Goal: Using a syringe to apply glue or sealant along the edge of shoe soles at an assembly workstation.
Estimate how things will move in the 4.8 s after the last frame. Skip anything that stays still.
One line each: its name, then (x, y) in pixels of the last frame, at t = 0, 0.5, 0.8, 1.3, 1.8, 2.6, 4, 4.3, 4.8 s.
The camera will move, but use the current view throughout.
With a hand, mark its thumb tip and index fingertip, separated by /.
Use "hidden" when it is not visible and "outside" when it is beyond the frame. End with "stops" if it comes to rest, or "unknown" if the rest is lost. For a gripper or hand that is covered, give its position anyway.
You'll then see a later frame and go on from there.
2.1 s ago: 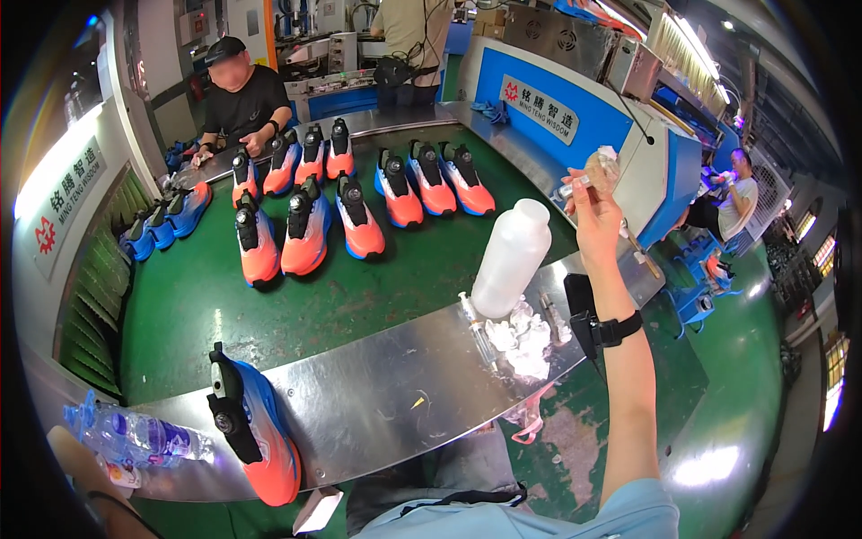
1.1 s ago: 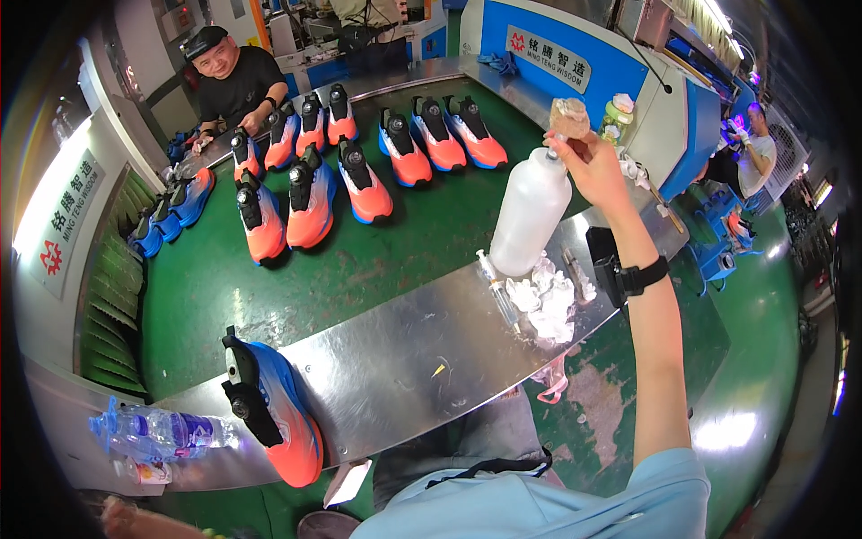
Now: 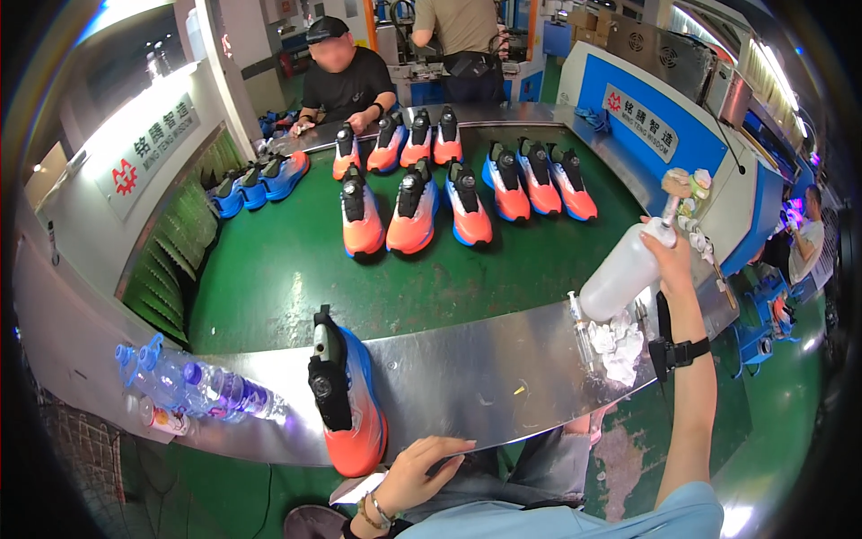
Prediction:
white plastic bottle: (625, 272) (664, 362) (592, 497) (560, 494) (528, 512) (519, 520) (523, 513) (525, 509) (533, 514)
syringe with tan collar: (675, 190) (740, 236) (651, 408) (630, 426) (583, 457) (577, 472) (579, 464) (575, 466) hidden
left hand: (462, 463)/(473, 446) (597, 407)/(622, 343) (653, 440)/(679, 364) (625, 438)/(639, 402) (573, 469)/(584, 448) (571, 485)/(586, 466) (575, 481)/(586, 463) (575, 480)/(584, 464) (581, 476)/(589, 471)
right hand: (647, 238)/(649, 221) (688, 338)/(687, 295) (607, 482)/(606, 449) (613, 451)/(602, 440) (589, 473)/(573, 470) (583, 457)/(572, 466) (584, 453)/(585, 448) (581, 453)/(577, 451) (590, 453)/(575, 464)

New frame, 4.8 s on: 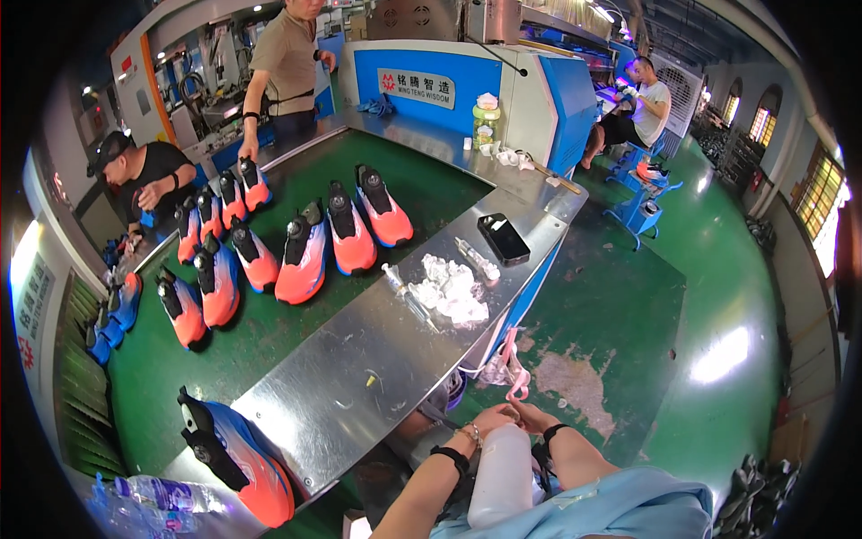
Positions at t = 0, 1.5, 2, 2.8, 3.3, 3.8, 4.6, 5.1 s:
white plastic bottle: (502, 477) (497, 497) (488, 495) (483, 493) stops
left hand: (515, 421)/(521, 412) (504, 417)/(502, 402) (508, 417)/(508, 403) (515, 420)/(517, 410) (512, 419)/(514, 408) (509, 417)/(512, 411) (513, 420)/(515, 416) (512, 425)/(514, 421)
right hand: (512, 396)/(507, 413) (490, 396)/(493, 407) (505, 402)/(498, 405) (513, 402)/(512, 412) (511, 400)/(509, 411) (519, 400)/(514, 410) stops

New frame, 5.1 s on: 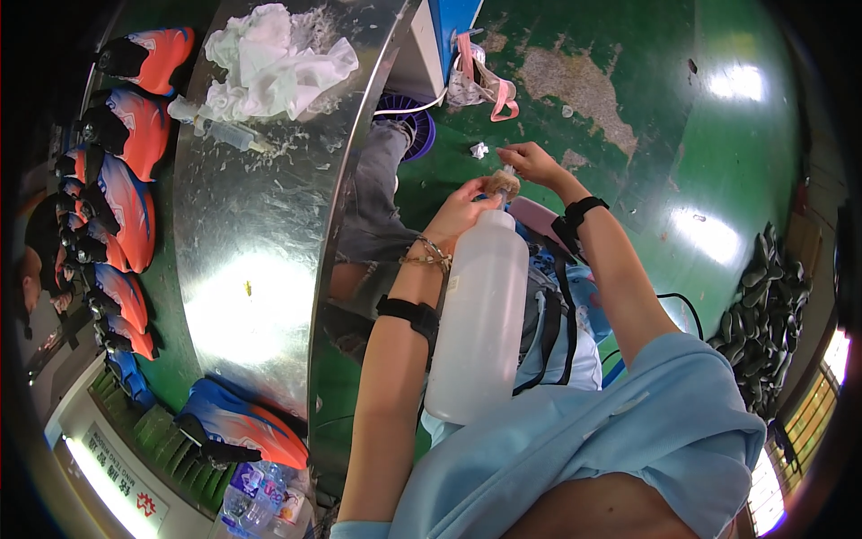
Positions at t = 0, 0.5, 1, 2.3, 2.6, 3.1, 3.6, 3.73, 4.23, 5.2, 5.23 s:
white plastic bottle: (480, 318) (489, 296) (495, 305) (465, 323) stops
left hand: (498, 196)/(501, 182) (494, 182)/(501, 174) (510, 203)/(513, 186) (475, 189)/(480, 182) (485, 197)/(489, 187) (488, 199)/(493, 192) (489, 197)/(493, 194) (491, 197)/(494, 189) (487, 195)/(492, 187) (487, 204)/(486, 197) (487, 203)/(486, 197)
right hand: (499, 152)/(505, 166) (495, 142)/(497, 150) (507, 146)/(513, 156) (483, 154)/(489, 162) (485, 156)/(491, 165) (491, 151)/(497, 167) (492, 153)/(498, 166) (497, 150)/(499, 164) (496, 152)/(500, 165) (492, 168)/(496, 178) (493, 167)/(496, 178)

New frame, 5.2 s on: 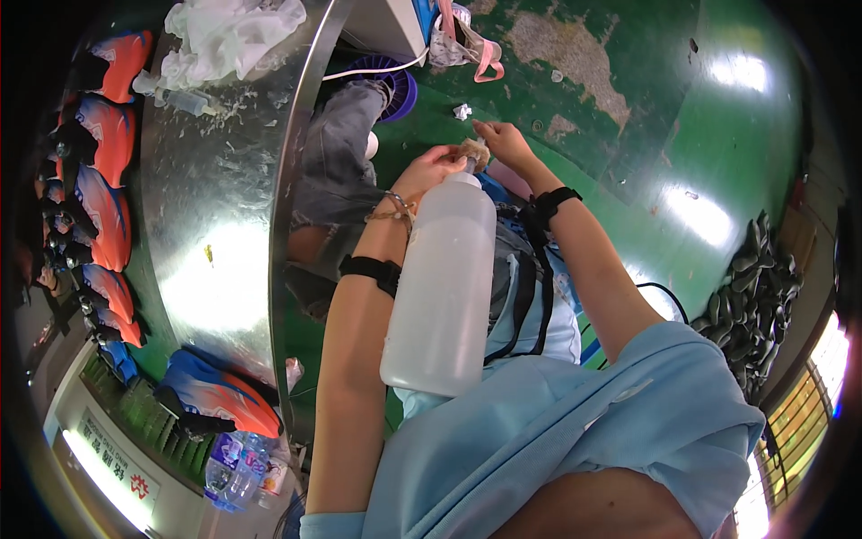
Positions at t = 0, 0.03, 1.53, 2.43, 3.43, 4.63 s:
white plastic bottle: (440, 286) (440, 284) hidden (442, 281) (432, 282) (30, 295)
syringe with tan collar: (474, 154) (475, 152) (475, 149) (475, 145) (475, 129) outside
right hand: (475, 123)/(479, 135) (475, 123)/(479, 134) (469, 119)/(472, 138) (475, 114)/(476, 129) (480, 105)/(479, 102) (480, 34)/(452, 20)

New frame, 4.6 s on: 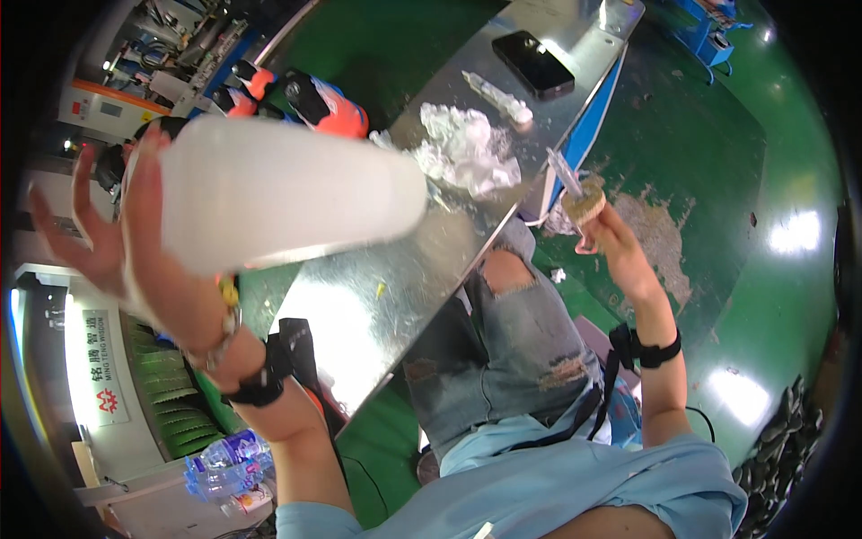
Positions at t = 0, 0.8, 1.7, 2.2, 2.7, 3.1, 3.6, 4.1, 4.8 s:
white plastic bottle: (283, 193) (380, 50) (381, 52) (429, 64) stops
syringe with tan collar: (578, 195) (549, 243) (517, 239) (525, 235) (516, 234) (514, 246) (543, 277) (480, 347) (437, 369)
left hand: (161, 160)/(80, 144) outside outside outside (455, 188)/(475, 179) (445, 207)/(467, 200) (439, 210)/(444, 159) (412, 344)/(387, 277) (375, 359)/(366, 348)
right hand: (594, 224)/(580, 211) (566, 263)/(563, 261) (533, 258)/(534, 258) (540, 255)/(541, 253) (531, 253)/(531, 248) (533, 265)/(532, 257) (553, 304)/(547, 291) (504, 360)/(499, 351) (473, 377)/(467, 364)

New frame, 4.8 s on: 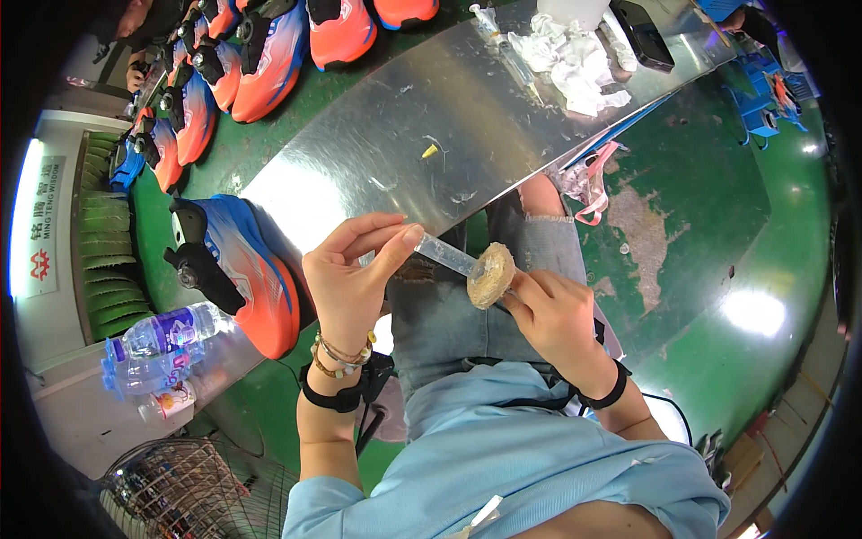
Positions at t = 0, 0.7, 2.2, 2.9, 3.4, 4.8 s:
syringe with tan collar: (480, 271) (511, 255) (506, 267) (457, 277) (473, 306) (490, 275)
yellow needle tip: (430, 151) (430, 151) (424, 233) (354, 250) (389, 250) (442, 181)
left hand: (412, 234)/(399, 219) (394, 179)/(381, 162) (402, 239)/(415, 216) (356, 251)/(377, 252) (383, 232)/(412, 234) (420, 163)/(456, 188)
right hand: (505, 294)/(509, 276) (527, 283)/(533, 270) (534, 295)/(538, 278) (503, 302)/(496, 276) (498, 334)/(482, 320) (514, 312)/(479, 325)

